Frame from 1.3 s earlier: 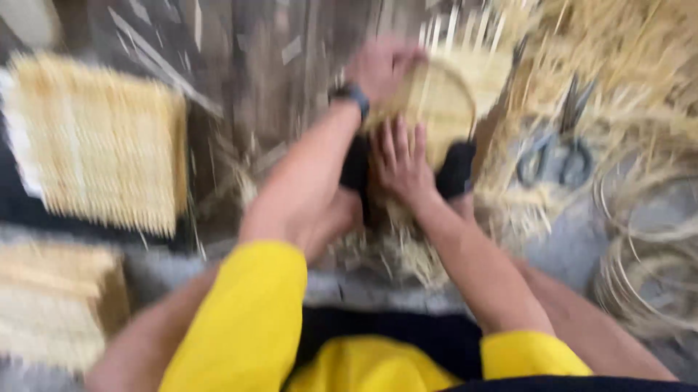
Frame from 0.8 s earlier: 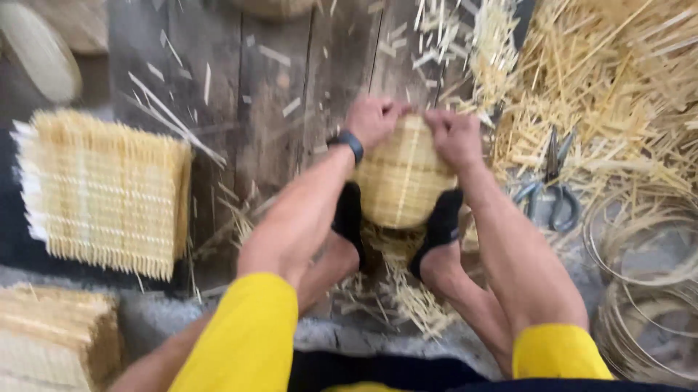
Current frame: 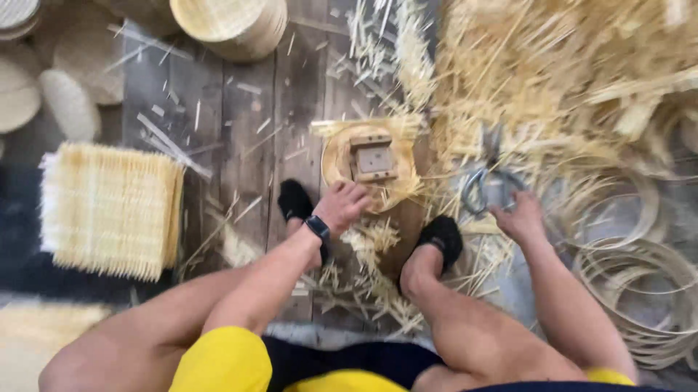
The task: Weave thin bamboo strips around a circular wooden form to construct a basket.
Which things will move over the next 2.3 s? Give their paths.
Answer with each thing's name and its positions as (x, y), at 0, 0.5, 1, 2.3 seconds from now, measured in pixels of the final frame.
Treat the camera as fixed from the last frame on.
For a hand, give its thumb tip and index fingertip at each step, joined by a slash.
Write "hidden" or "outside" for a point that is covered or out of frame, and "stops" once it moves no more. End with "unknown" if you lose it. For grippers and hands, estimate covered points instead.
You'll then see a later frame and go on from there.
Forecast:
round woven bamboo basket with hoop rim: (369, 166) (371, 135) (385, 148) (391, 148)
large blue-grey scissors: (492, 172) (502, 172) (481, 153) (461, 156)
small brown wooden block: (372, 158) (372, 134) (385, 149) (392, 150)
left hand: (351, 200)/(369, 188) (406, 155)/(379, 102) (401, 173)/(406, 128) (416, 166)/(406, 126)
right hand: (491, 204)/(512, 188) (481, 202)/(483, 196) (459, 170)/(470, 174) (471, 168)/(487, 165)

